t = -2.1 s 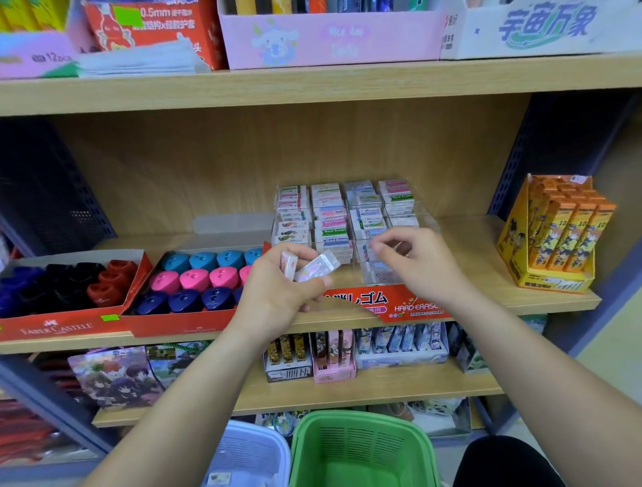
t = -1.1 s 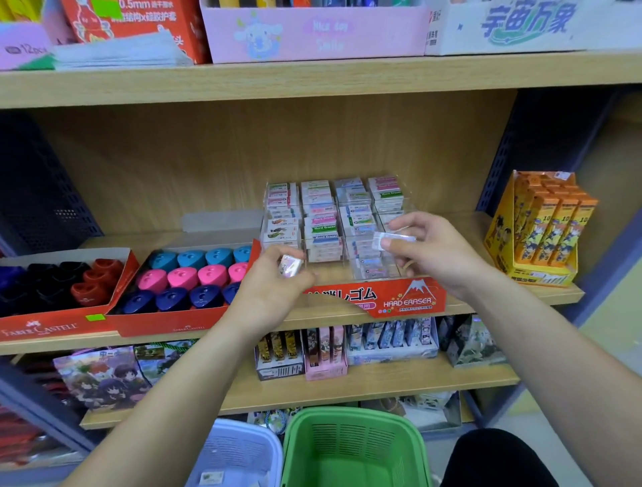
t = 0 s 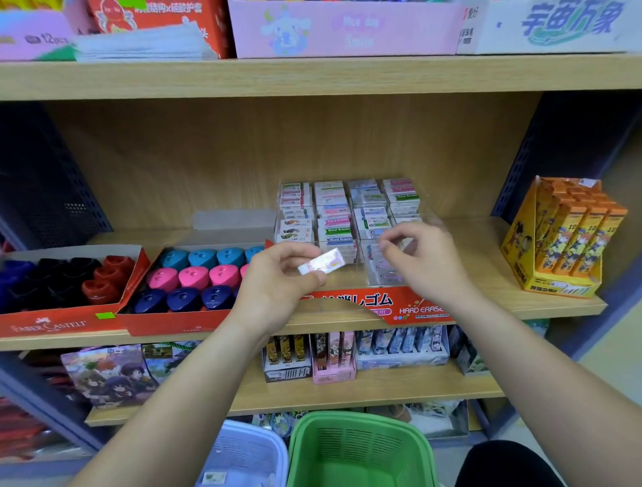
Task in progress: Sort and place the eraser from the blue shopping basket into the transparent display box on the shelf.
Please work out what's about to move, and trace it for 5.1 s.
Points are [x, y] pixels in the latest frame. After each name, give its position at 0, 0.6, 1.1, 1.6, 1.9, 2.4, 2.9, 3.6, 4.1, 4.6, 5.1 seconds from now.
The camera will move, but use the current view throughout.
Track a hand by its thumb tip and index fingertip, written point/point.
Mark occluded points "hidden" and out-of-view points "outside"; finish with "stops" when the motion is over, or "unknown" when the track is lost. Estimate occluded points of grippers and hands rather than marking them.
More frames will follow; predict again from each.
white eraser with pink print: [322, 263] [390, 267] [388, 270] hidden hidden hidden hidden hidden hidden hidden hidden
left hand: [325, 276]/[320, 253] [329, 280]/[330, 259] [324, 296]/[328, 275] outside outside outside outside outside outside outside outside
right hand: [383, 242]/[376, 241] [398, 257]/[404, 255] [389, 262]/[385, 257] outside/[198, 478] outside outside outside outside outside outside outside

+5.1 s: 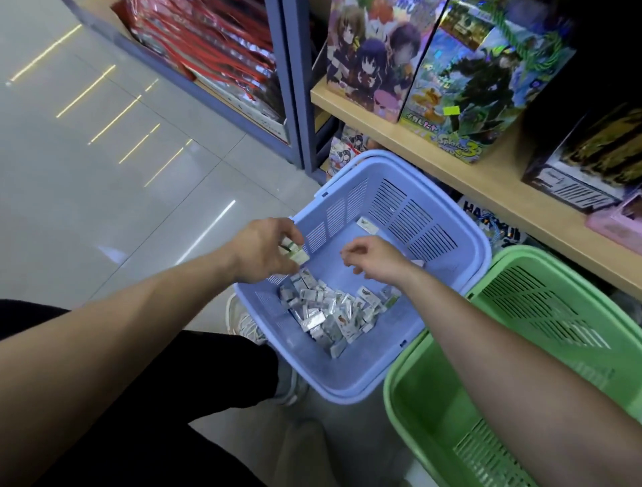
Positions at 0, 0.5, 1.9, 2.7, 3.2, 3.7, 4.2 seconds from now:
pale blue eraser with green print: hidden hidden [368, 255] [389, 256] [390, 250] [378, 252] [392, 242]
white eraser with orange picture: hidden hidden [355, 254] [378, 246] [380, 237] [364, 238] [364, 234]
left hand: [297, 268]/[299, 243] [298, 273]/[304, 250] [326, 266]/[328, 244] [368, 256]/[375, 241] [366, 252]/[357, 242] [370, 246]/[373, 234] [370, 233]/[363, 232]
right hand: [342, 255]/[341, 255] [328, 308]/[339, 287] [359, 258]/[357, 244] [380, 257]/[385, 235] [382, 249]/[387, 231] [374, 251]/[375, 236] [389, 240]/[385, 235]

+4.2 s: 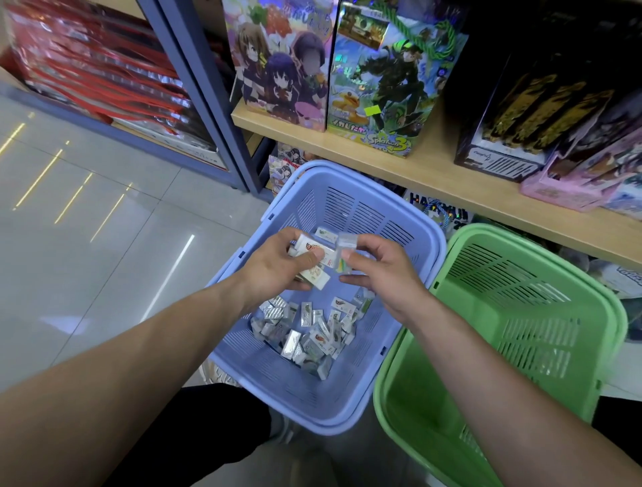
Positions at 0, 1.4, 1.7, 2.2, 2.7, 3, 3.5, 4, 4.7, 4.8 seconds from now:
pale blue eraser with green print: [345, 252] [585, 174] outside hidden outside outside hidden hidden hidden hidden
white eraser with orange picture: [316, 251] [481, 144] outside hidden hidden hidden hidden hidden outside outside
left hand: [321, 249]/[314, 249] [518, 134]/[500, 129] outside unknown
right hand: [342, 252]/[336, 247] [591, 159]/[555, 159] outside unknown

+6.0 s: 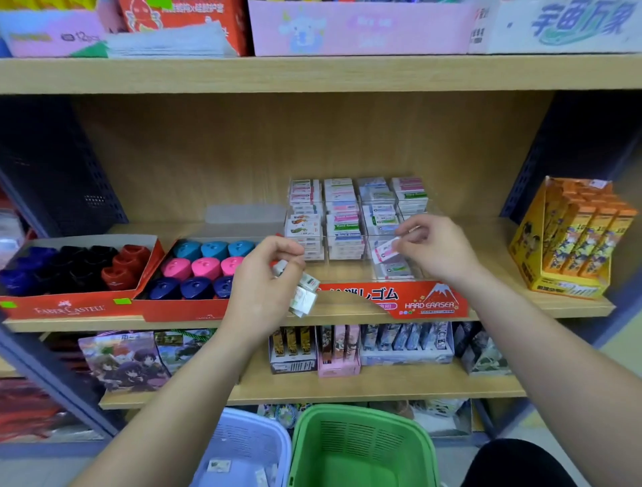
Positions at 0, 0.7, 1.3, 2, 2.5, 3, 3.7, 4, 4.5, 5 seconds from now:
white eraser with dark green band: [303, 299] [301, 308] [276, 291] [293, 286] [300, 291] [386, 264] [395, 271] stops
white eraser with green-edged sleeve: hidden hidden hidden [259, 319] [261, 329] [290, 323] [310, 306] [295, 308] [302, 298] [326, 300]
mint green eraser: hidden hidden [254, 283] [245, 289] [252, 297] [280, 291] [294, 277] [278, 282] [264, 284] [285, 304]
left hand: [295, 259]/[303, 251] [289, 263]/[295, 261] [273, 277]/[276, 273] [269, 281]/[264, 273] [281, 284]/[277, 282] [311, 285]/[304, 279] [325, 258]/[314, 259] [306, 264]/[300, 267] [295, 268]/[288, 276] [315, 293]/[310, 304]
right hand: [395, 244]/[396, 238] [296, 302]/[298, 273] [274, 304]/[277, 282] [298, 299]/[303, 283] [311, 306]/[316, 278] [404, 267]/[401, 255] [349, 295]/[346, 294] [289, 321]/[303, 308] [304, 308]/[309, 298] [334, 292]/[333, 279]

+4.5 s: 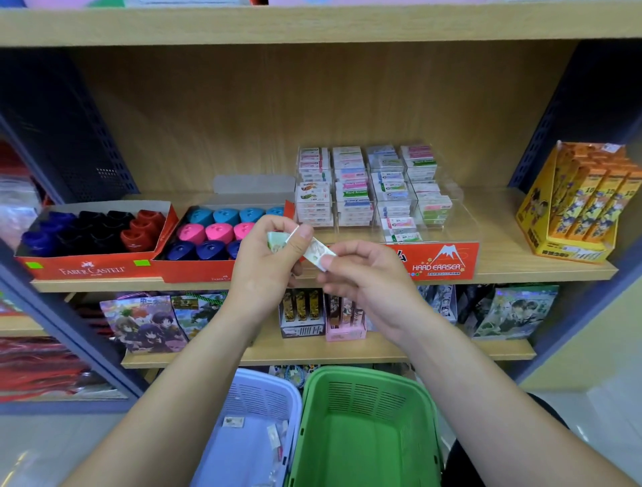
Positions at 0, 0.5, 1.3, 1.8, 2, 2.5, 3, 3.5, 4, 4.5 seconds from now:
white eraser with green-edged sleeve: [317, 252] [340, 255] [472, 222] [441, 170] [429, 191] [431, 190] stops
white eraser with magenta band: hidden hidden hidden [354, 196] [351, 201] [368, 200] [383, 207] [422, 228] [408, 213] [400, 224]
mint green eraser: [280, 241] [300, 260] [354, 211] [344, 194] [340, 199] [350, 199] [341, 213] [311, 227] [309, 219] [336, 218]
left hand: [310, 225]/[302, 235] [329, 251]/[324, 261] [371, 215]/[374, 207] [366, 191]/[366, 181] [360, 196]/[362, 182] [381, 203]/[380, 180] [368, 212]/[368, 202] [321, 239]/[327, 203] [324, 231]/[312, 195] [349, 232]/[343, 205]
right hand: [318, 264]/[323, 256] [346, 250]/[345, 239] [468, 212]/[455, 206] [437, 170]/[437, 163] [426, 188]/[424, 184] [384, 193]/[381, 196] [394, 201]/[387, 202] [428, 216]/[423, 217] [411, 209]/[412, 202] [407, 213]/[396, 203]

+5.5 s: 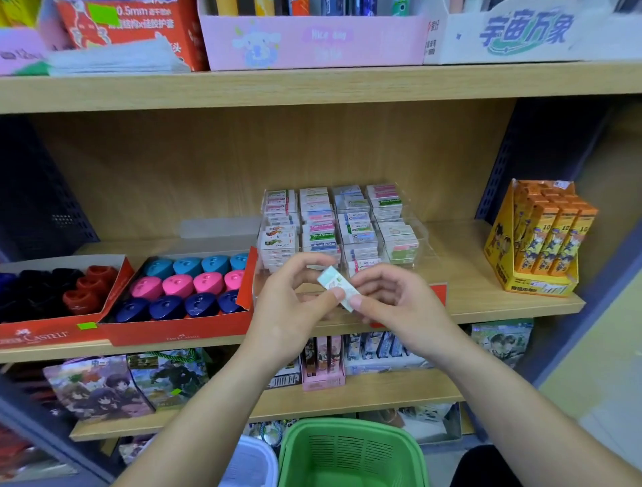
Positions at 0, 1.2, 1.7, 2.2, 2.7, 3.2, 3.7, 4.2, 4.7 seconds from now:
left hand: [341, 289]/[336, 261] [334, 258]/[326, 232] [184, 434]/[182, 433] outside outside outside outside outside outside
right hand: [350, 300]/[349, 286] [391, 218]/[392, 210] [246, 384]/[248, 369] outside outside outside outside outside outside

